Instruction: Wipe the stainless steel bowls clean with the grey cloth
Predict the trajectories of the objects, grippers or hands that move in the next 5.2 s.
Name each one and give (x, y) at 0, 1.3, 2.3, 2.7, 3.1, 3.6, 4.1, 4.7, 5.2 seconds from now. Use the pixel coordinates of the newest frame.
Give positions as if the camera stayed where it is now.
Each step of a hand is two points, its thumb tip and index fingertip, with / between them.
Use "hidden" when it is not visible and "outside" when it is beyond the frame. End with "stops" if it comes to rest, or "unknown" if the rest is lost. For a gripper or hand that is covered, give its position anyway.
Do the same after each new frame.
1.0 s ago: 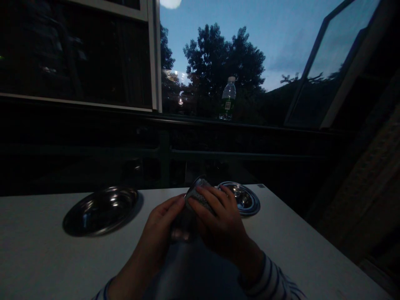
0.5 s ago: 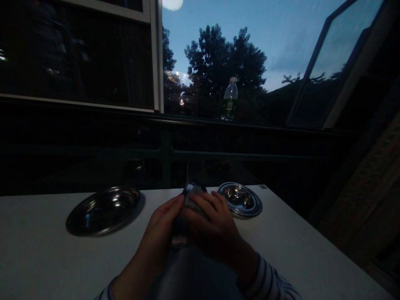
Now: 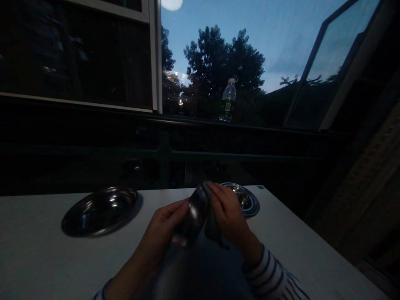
grey cloth: (212, 222) (209, 211) (209, 205) (208, 199) (204, 199) (217, 220) (216, 222) (204, 201) (210, 219)
left hand: (192, 203)/(197, 201) (189, 202)/(194, 200) (180, 194)/(188, 203) (177, 192)/(184, 201) (185, 201)/(188, 215) (187, 202)/(189, 215) (182, 196)/(185, 209) (189, 203)/(189, 216) (182, 196)/(185, 208)
right hand: (211, 199)/(203, 186) (210, 205)/(202, 189) (211, 206)/(203, 191) (208, 212)/(200, 196) (204, 215)/(195, 200) (217, 200)/(207, 187) (219, 200)/(209, 186) (207, 215)/(197, 200) (211, 208)/(201, 194)

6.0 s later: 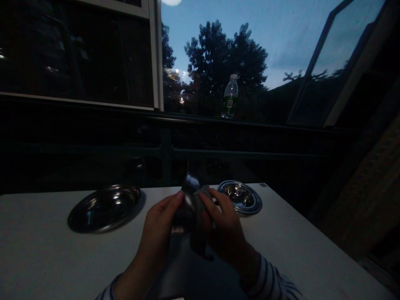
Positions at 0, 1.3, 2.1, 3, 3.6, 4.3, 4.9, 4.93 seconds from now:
stainless steel bowl: (187, 206) (190, 203) (190, 206) (198, 213) (200, 214) (203, 215) (197, 217) (197, 218)
grey cloth: (201, 222) (195, 212) (200, 220) (216, 222) (218, 220) (221, 221) (204, 205) (207, 206)
left hand: (182, 194)/(187, 201) (178, 199)/(183, 198) (185, 197)/(192, 210) (192, 208)/(196, 224) (192, 208)/(194, 226) (195, 210)/(198, 228) (190, 210)/(193, 227) (190, 210)/(193, 227)
right hand: (203, 217)/(195, 197) (194, 231)/(187, 211) (202, 219)/(198, 197) (213, 212)/(207, 193) (216, 210)/(208, 193) (223, 200)/(214, 188) (208, 218)/(199, 206) (211, 213)/(203, 200)

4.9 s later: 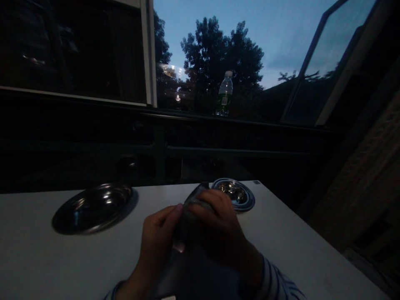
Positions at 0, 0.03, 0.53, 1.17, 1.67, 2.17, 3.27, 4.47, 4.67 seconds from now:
stainless steel bowl: (189, 216) (189, 217) (183, 212) (182, 208) (183, 205) (189, 203) (194, 206) (193, 213) (192, 207)
grey cloth: (197, 204) (199, 204) (195, 211) (180, 224) (196, 209) (185, 219) (194, 216) (215, 218) (192, 217)
left hand: (182, 209)/(185, 226) (182, 209)/(185, 226) (173, 197)/(178, 213) (169, 198)/(176, 208) (174, 194)/(183, 199) (178, 209)/(181, 202) (184, 203)/(191, 202) (183, 201)/(187, 215) (180, 200)/(185, 210)
right hand: (200, 217)/(192, 204) (204, 211)/(196, 199) (194, 223)/(188, 209) (182, 250)/(172, 234) (192, 230)/(184, 214) (188, 232)/(180, 216) (198, 226)/(190, 211) (212, 206)/(203, 196) (200, 233)/(190, 224)

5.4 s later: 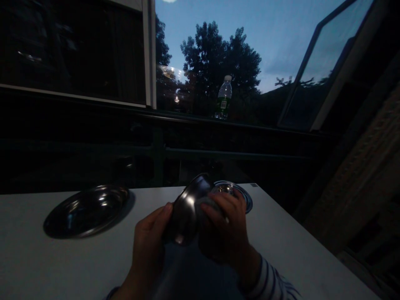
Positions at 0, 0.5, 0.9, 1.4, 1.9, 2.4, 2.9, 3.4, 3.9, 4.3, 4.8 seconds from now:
stainless steel bowl: (188, 210) (195, 217) (194, 218) (193, 218) (192, 219) (189, 213) (187, 217) (188, 213) (188, 205) (192, 207) (194, 218)
grey cloth: (205, 210) (219, 227) (212, 206) (205, 203) (211, 216) (188, 219) (207, 216) (194, 218) (189, 221) (190, 221) (215, 216)
left hand: (175, 207)/(178, 226) (181, 212)/(184, 228) (185, 211)/(187, 229) (183, 210)/(186, 227) (179, 206)/(183, 221) (178, 203)/(181, 217) (175, 201)/(179, 215) (175, 202)/(179, 213) (177, 199)/(182, 212) (179, 204)/(181, 208) (182, 206)/(186, 223)
right hand: (209, 221)/(201, 209) (218, 207)/(208, 196) (211, 209)/(202, 198) (209, 208)/(199, 197) (208, 213)/(199, 199) (195, 226)/(188, 214) (200, 222)/(193, 208) (194, 234)/(185, 223) (189, 245)/(178, 236) (189, 244)/(179, 235) (212, 213)/(205, 200)

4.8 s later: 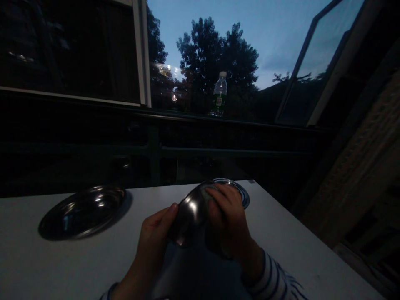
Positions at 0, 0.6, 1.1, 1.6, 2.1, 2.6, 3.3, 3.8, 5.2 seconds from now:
stainless steel bowl: (190, 215) (189, 217) (192, 216) (188, 218) (185, 217) (184, 216) (184, 214) (184, 221) (173, 204)
grey cloth: (210, 212) (201, 201) (215, 218) (191, 208) (201, 201) (192, 205) (210, 193) (200, 193) (203, 192)
left hand: (177, 204)/(182, 220) (178, 206)/(181, 223) (181, 208)/(182, 227) (181, 206)/(184, 221) (174, 201)/(180, 210) (172, 200)/(179, 204) (170, 197)/(175, 201) (166, 196)/(170, 198) (145, 187)/(153, 186)
right hand: (207, 210)/(200, 198) (204, 211)/(197, 200) (213, 199)/(204, 188) (200, 213)/(191, 203) (199, 214)/(191, 200) (192, 228)/(182, 214) (208, 205)/(198, 189) (208, 212)/(196, 195) (210, 212)/(197, 196)

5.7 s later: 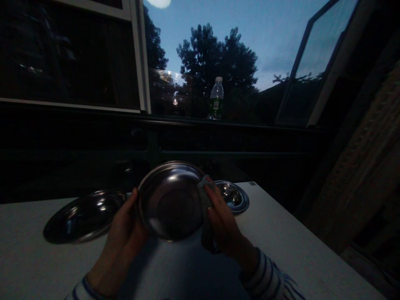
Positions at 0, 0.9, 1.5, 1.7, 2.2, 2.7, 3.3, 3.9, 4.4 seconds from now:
stainless steel bowl: (173, 202) (170, 198) (177, 202) (181, 204) (183, 221) (184, 221) (182, 222) (184, 227) (183, 226)
grey cloth: (206, 205) (195, 210) (184, 222) (180, 221) (198, 208) (212, 207) (205, 209) (205, 210) (184, 229)
left hand: (147, 194)/(153, 188) (142, 191)/(148, 186) (153, 195)/(160, 189) (159, 196)/(171, 194) (168, 200)/(178, 203) (162, 197)/(171, 199) (162, 199)/(171, 201) (166, 202)/(174, 206) (164, 202)/(172, 207)
right hand: (210, 210)/(204, 186) (195, 232)/(185, 221) (175, 254)/(159, 245) (174, 251)/(157, 239) (204, 223)/(189, 209) (216, 211)/(202, 196) (200, 227)/(187, 212) (195, 225)/(186, 211) (189, 231)/(177, 221)

